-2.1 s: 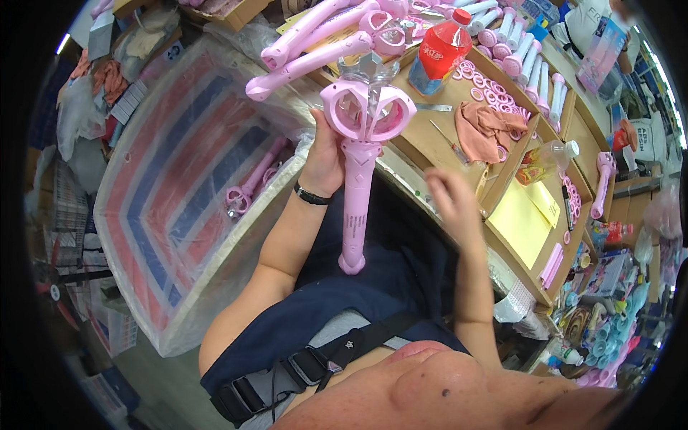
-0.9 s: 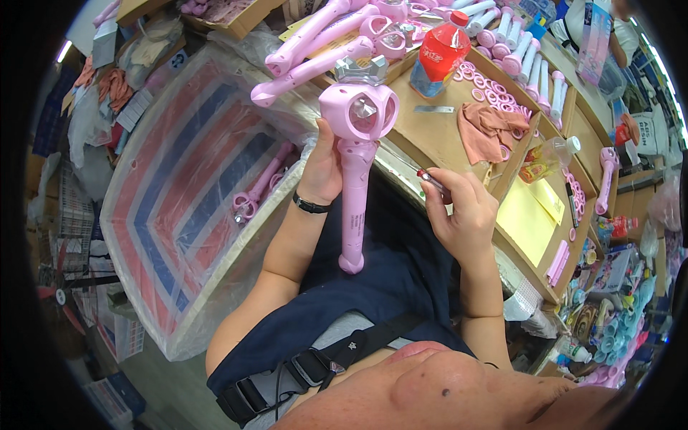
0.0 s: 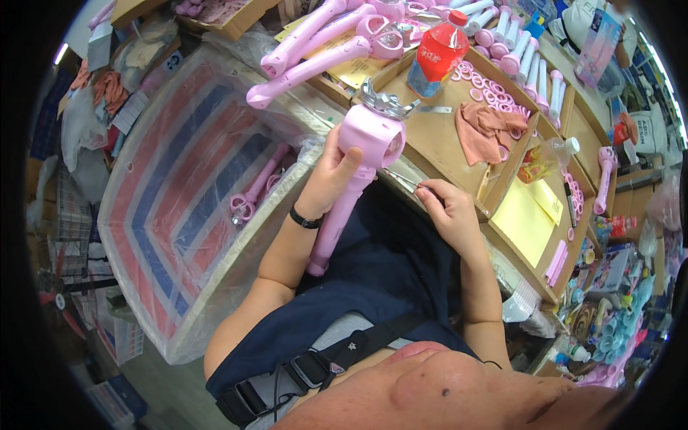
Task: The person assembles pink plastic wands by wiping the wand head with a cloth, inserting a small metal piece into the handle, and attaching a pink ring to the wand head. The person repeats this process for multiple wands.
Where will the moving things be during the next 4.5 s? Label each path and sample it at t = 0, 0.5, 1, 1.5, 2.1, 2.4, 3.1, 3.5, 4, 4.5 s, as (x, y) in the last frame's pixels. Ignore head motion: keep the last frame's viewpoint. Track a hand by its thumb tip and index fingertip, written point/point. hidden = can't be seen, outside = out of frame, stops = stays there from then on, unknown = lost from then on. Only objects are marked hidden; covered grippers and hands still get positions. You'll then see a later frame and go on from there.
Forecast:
pink toy wand with silver crown: (357, 181) (345, 172) (330, 176) (332, 175) (344, 169) (349, 159) (351, 167) (366, 168) (343, 173) (374, 159)
small screwdriver: (415, 185) (413, 182) (446, 157) (446, 157) hidden hidden hidden hidden hidden hidden
left hand: (353, 148)/(355, 122) (317, 130)/(353, 122) (343, 185)/(347, 171) (343, 188)/(349, 173) (353, 177)/(355, 155) (306, 136)/(369, 127) (308, 144)/(368, 128) (378, 180)/(373, 139) (295, 137)/(369, 113) (391, 170)/(394, 151)
right hand: (420, 193)/(421, 191) (421, 194)/(427, 187) (454, 167)/(456, 164) (453, 167)/(456, 163) (359, 213)/(372, 168) (349, 263)/(353, 244) (350, 268)/(354, 248) (353, 263)/(360, 245) (359, 280)/(352, 259) (372, 242)/(393, 222)

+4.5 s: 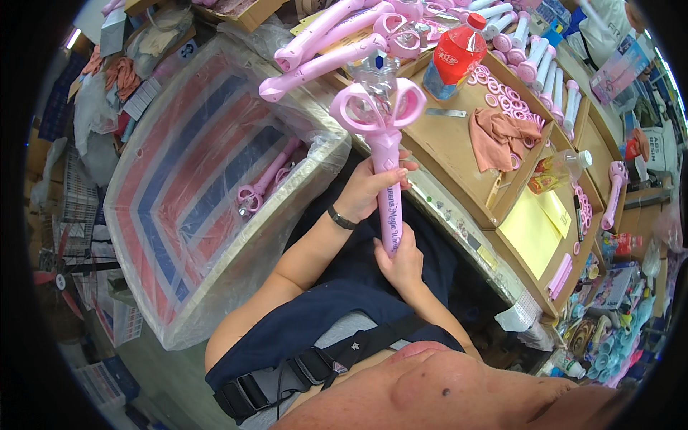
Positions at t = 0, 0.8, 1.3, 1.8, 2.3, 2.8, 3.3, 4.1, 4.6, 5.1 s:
pink toy wand with silver crown: (385, 159) (384, 171) (396, 174) (615, 170) (593, 146) stops
pink toy wand with silver crown: hidden hidden hidden hidden hidden (308, 210) (301, 197) (445, 152) (469, 176) (475, 161)
salmon-colored cloth: (500, 138) (500, 138) (500, 138) (500, 138) (500, 138) (500, 138) (500, 138) (547, 154) (467, 165) (403, 189)
left hand: (401, 171)/(405, 153) (347, 115)/(376, 97) (381, 129)/(361, 94) (342, 194)/(347, 173) (228, 175)/(237, 175) (284, 234)/(279, 228) (267, 243)/(266, 232) (382, 268)/(386, 233) (427, 263)/(428, 242) (424, 240)/(424, 226)
right hand: (378, 243)/(399, 223) (378, 270)/(377, 244) (392, 280)/(387, 251) (597, 183)/(595, 188) (592, 167)/(589, 168) (606, 287)/(605, 289) (530, 174)/(528, 158) (582, 150)/(570, 134) (499, 167)/(513, 158) (405, 203)/(409, 196)

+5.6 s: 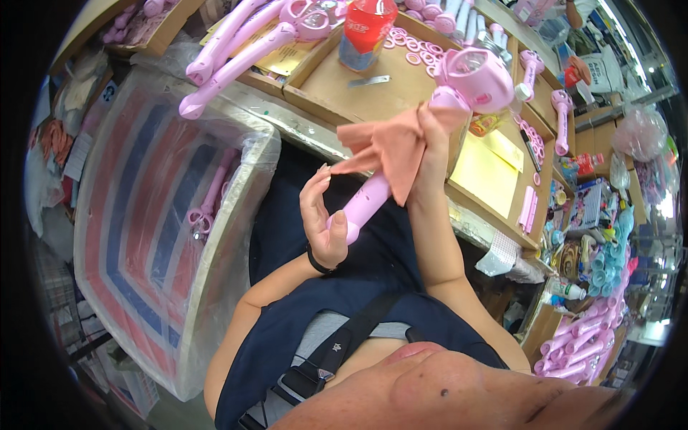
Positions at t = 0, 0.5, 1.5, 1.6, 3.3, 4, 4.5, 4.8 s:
pink toy wand with silver crown: (421, 140) (304, 148) (233, 158) (233, 158) (350, 217) (347, 217) (356, 226) (350, 203)
salmon-colored cloth: (392, 147) (354, 208) (408, 210) (408, 210) (342, 177) (387, 225) (411, 216) (400, 203)
left hand: (343, 210)/(325, 176) (257, 129)/(295, 109) (163, 143)/(205, 123) (162, 143)/(204, 122) (366, 229)/(376, 202) (371, 211)/(365, 179) (353, 218)/(385, 200) (361, 184)/(358, 172)
right hand: (425, 111)/(409, 109) (348, 219)/(356, 194) (429, 187)/(399, 179) (429, 186)/(400, 176) (393, 176)/(399, 152) (408, 183)/(416, 153) (437, 160)/(393, 137) (389, 171)/(401, 144)

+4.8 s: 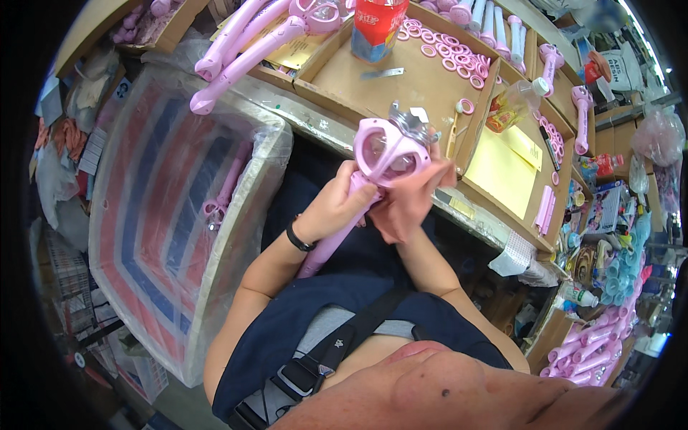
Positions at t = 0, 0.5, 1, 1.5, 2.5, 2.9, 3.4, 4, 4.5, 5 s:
pink toy wand with silver crown: (360, 199) (330, 184) (362, 190) (349, 187) (364, 193) (365, 192) (364, 194) (383, 165) (372, 157) (398, 144)
salmon-colored cloth: (409, 201) (439, 113) (414, 122) stops
small knife with yellowish handle: (451, 137) hidden hidden hidden (449, 154) (446, 159) (461, 137) (417, 121) (451, 151) (414, 194)
left hand: (371, 180)/(370, 167) (310, 143)/(361, 164) (355, 152)/(386, 178) (356, 138)/(381, 165) (374, 140)/(395, 166) (374, 139)/(394, 165) (376, 139)/(396, 167) (375, 135)/(406, 160) (321, 216)/(369, 217) (370, 191)/(386, 188)
right hand: (399, 167)/(412, 139) (462, 103)/(473, 89) (382, 162)/(427, 120) (448, 211)/(457, 198) (434, 152)/(442, 150) (430, 156)/(437, 155) (455, 141)/(462, 146) (416, 126)/(415, 123) (458, 147)/(448, 139) (414, 194)/(411, 186)

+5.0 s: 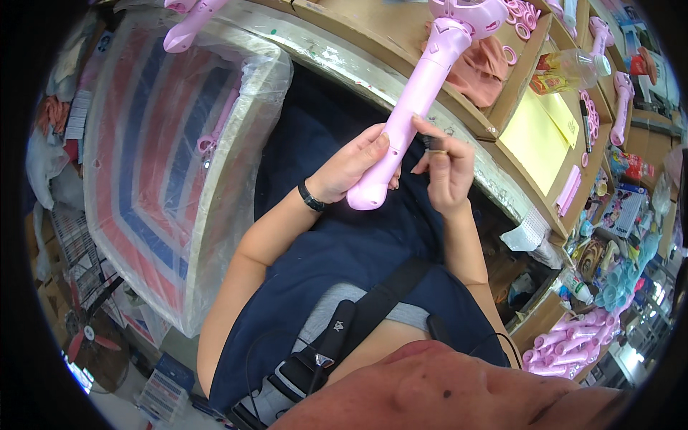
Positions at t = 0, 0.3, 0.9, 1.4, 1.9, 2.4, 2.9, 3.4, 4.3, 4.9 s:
pink toy wand with silver crown: (425, 86) (432, 93) (451, 101) (456, 106) (464, 115) stops
small knife with yellowish handle: (436, 148) (444, 160) (452, 178) (445, 194) (456, 242) (461, 242) (468, 234) (463, 242) (454, 232) (448, 230)
left hand: (384, 140)/(403, 136) (391, 183)/(419, 163) (404, 170)/(420, 169) (407, 166)/(425, 164) (446, 174)/(453, 154) (447, 170)/(456, 160) (447, 168)/(456, 160) (445, 170)/(454, 156) (438, 167)/(450, 161) (437, 165)/(448, 165)
right hand: (438, 153)/(436, 142) (445, 167)/(436, 158) (450, 185)/(443, 174) (441, 200)/(448, 194) (445, 237)/(457, 238) (450, 228)/(461, 232) (454, 224)/(465, 227) (453, 228)/(463, 231) (452, 224)/(462, 226) (437, 229)/(448, 227)

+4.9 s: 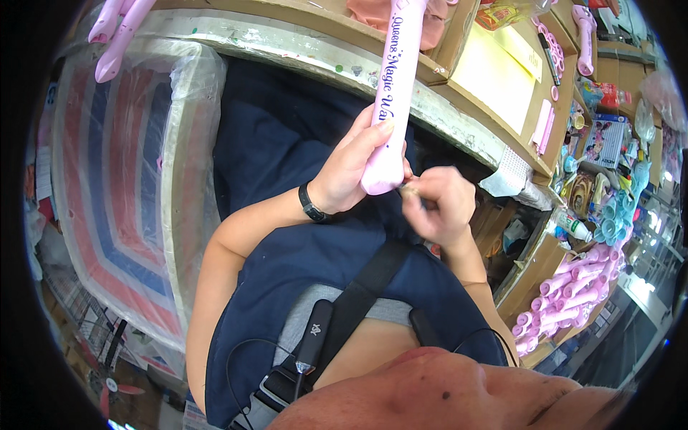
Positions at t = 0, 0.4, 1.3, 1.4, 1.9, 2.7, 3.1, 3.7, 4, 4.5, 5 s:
pink toy wand with silver crown: (400, 62) (400, 62) (398, 35) (394, 39) (224, 71) (202, 126) (220, 113) (240, 102) (236, 110) stops
small screwdriver: hidden hidden (323, 8) (323, 8) hidden hidden hidden (300, 79) (293, 87) (314, 82) (315, 83)
salmon-colored cloth: (375, 14) (375, 14) (375, 14) (375, 14) (375, 14) outside stops
small knife with yellowish handle: (410, 189) (405, 191) hidden hidden hidden hidden (432, 25) stops
left hand: (384, 121)/(399, 118) (384, 122)/(399, 119) (372, 120)/(383, 118) (369, 133)/(373, 141) (174, 66)/(215, 23) (149, 107)/(213, 69) (172, 81)/(235, 56) (206, 64)/(252, 53) (200, 71)/(245, 64) (271, 99)/(230, 45) (270, 99)/(228, 52)
right hand: (403, 191)/(414, 186) (398, 190)/(410, 186) (390, 124)/(410, 96) (404, 99)/(404, 80) (303, 154)/(294, 121) outside (339, 10)/(360, 29) (323, 92)/(334, 77) (310, 101)/(329, 96) (326, 83)/(335, 75) (334, 90)/(336, 84)

